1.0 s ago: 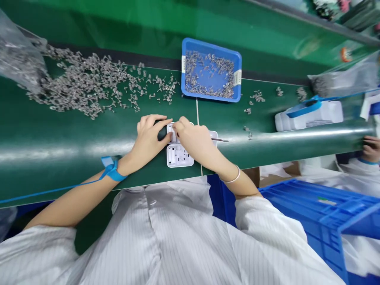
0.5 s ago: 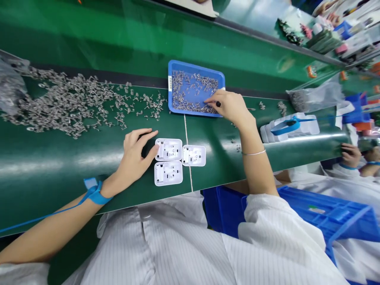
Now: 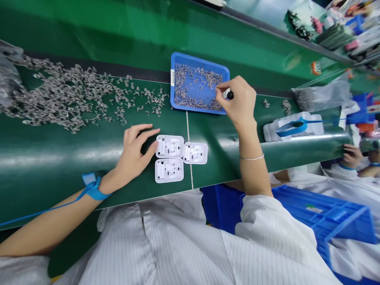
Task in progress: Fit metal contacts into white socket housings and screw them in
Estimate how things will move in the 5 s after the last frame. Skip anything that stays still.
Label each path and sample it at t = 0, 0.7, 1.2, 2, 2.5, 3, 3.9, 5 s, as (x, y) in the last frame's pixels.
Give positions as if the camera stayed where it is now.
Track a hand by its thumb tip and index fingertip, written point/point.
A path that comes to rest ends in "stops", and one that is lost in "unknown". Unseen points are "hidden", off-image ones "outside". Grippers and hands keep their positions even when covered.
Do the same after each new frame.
black-handled screwdriver: (230, 95) (183, 144) (182, 142) (180, 139) (185, 158) (207, 170) (182, 156) (190, 156)
small metal contact: (216, 91) (162, 135) (159, 136) (159, 136) (167, 152) (163, 161) hidden hidden
small metal contact: hidden hidden hidden hidden (142, 124) (146, 131) (161, 146) (166, 147)
left hand: (156, 142)/(159, 131) (160, 144)/(162, 128) (157, 139)/(153, 116) (159, 141)/(155, 127) (140, 122)/(147, 118) (149, 128)/(148, 126) (163, 151)/(161, 133) (167, 158)/(171, 138)
right hand: (219, 89)/(216, 88) (168, 137)/(166, 134) (164, 135)/(161, 134) (164, 134)/(161, 136) (170, 152)/(168, 153) (165, 162)/(168, 160) (162, 151)/(166, 142) (169, 148)/(167, 144)

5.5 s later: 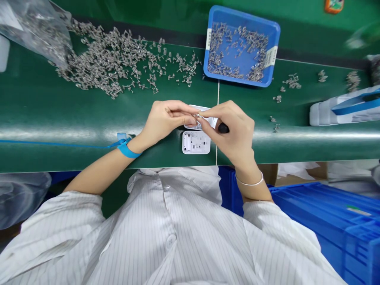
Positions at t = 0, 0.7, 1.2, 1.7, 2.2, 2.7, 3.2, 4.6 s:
white socket housing: hidden (223, 127) (221, 127) (220, 127) (221, 126) (228, 128) hidden (232, 129)
black-handled screwdriver: (223, 127) (243, 131) (234, 125) (231, 125) (224, 138) (238, 138) (251, 118) (235, 87)
small metal contact: (198, 116) (224, 123) (218, 120) (217, 120) (215, 124) (223, 121) hidden hidden
left hand: (200, 121)/(198, 113) (205, 146)/(213, 132) (210, 154)/(214, 132) (200, 125)/(198, 123) (204, 125)/(198, 125) (212, 126)/(201, 125) (197, 123)/(200, 116) (190, 146)/(198, 126)
right hand: (200, 118)/(197, 115) (227, 125)/(225, 122) (222, 122)/(219, 120) (221, 122)/(217, 122) (226, 135)/(215, 124) (232, 128)/(222, 123) (202, 125)/(199, 126) outside/(223, 56)

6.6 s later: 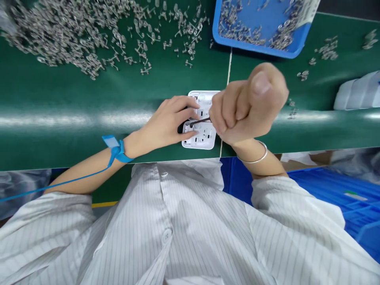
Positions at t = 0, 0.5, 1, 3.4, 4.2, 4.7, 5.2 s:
white socket housing: (202, 104) (60, 81) outside outside outside hidden hidden
white socket housing: (199, 135) (202, 135) (205, 136) outside outside hidden hidden
white socket housing: (246, 115) (246, 115) (246, 115) (246, 115) outside hidden hidden
black-handled screwdriver: (208, 120) (248, 101) (289, 82) (260, 127) (245, 133) (361, 132) (351, 136)

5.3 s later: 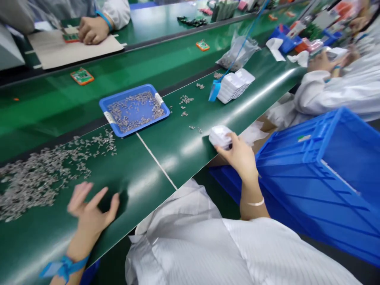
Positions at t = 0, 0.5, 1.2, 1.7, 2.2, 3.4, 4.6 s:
black-handled screwdriver: (230, 146) (147, 168) (166, 171) (172, 174) (169, 112) (162, 106) (142, 159)
white socket housing: (221, 134) (127, 163) (149, 178) (162, 195) (162, 192) stops
white socket housing: (220, 138) (129, 166) (126, 159) (149, 174) (150, 174) (149, 174) (145, 177)
white socket housing: (220, 142) (129, 170) (127, 163) (130, 161) stops
small metal contact: hidden hidden hidden hidden hidden (154, 111) (126, 169)
left hand: (120, 195)/(108, 189) (137, 177)/(108, 155) (129, 172)/(125, 169) (157, 207)/(157, 208) (161, 203)/(158, 204) (144, 192)/(147, 193) (123, 171)/(128, 163)
right hand: (214, 144)/(223, 135) (136, 178)/(126, 164) (160, 183)/(153, 179) (165, 176)/(160, 174) (164, 113)/(161, 114) (157, 110)/(154, 111) (122, 174)/(128, 165)

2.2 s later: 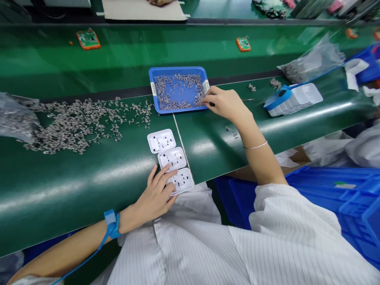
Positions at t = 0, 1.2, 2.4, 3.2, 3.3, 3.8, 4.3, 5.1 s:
black-handled screwdriver: (213, 104) (207, 94) (183, 144) (182, 146) (183, 144) (181, 142) (181, 146) (176, 142)
small metal contact: hidden (196, 97) (162, 147) (161, 146) (161, 146) (161, 152) (157, 147) (156, 139)
left hand: (175, 191)/(173, 191) (166, 175)/(169, 177) (162, 149)/(163, 142) (161, 150)/(160, 144) (161, 151)/(161, 144) (160, 150)/(162, 152) (150, 144)/(153, 146) (148, 143)/(148, 138)
right hand: (207, 102)/(202, 102) (200, 97)/(196, 98) (159, 152)/(163, 144) (166, 148)/(165, 147) (165, 148)/(166, 144) (160, 157)/(165, 138) (157, 148)/(161, 146) (155, 140)/(159, 138)

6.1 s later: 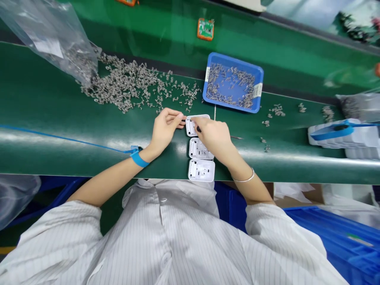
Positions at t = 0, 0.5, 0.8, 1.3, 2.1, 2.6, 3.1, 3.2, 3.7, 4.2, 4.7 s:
black-handled screwdriver: (199, 129) (202, 131) (219, 138) (221, 142) (208, 143) (235, 146) (204, 152) (203, 154) (258, 102) (264, 92) (261, 94)
small metal contact: (183, 116) (189, 123) (195, 124) (199, 136) (195, 141) (193, 139) (191, 141) (191, 142) hidden hidden hidden
left hand: (187, 114)/(181, 116) (189, 124)/(188, 126) (197, 127)/(192, 126) (203, 136)/(196, 135) (198, 151)/(197, 137) (195, 149)/(197, 137) (194, 149)/(198, 138) (193, 149)/(197, 138) (197, 146)/(197, 131) (196, 142)/(196, 132) (197, 140)/(196, 131)
right hand: (198, 125)/(193, 120) (199, 127)/(191, 121) (201, 129)/(199, 124) (203, 138)/(202, 137) (198, 142)/(196, 143) (199, 143)/(196, 145) (198, 147)/(190, 142) (199, 149)/(190, 143) (249, 101)/(245, 100) (253, 90)/(250, 88) (249, 95)/(245, 88)

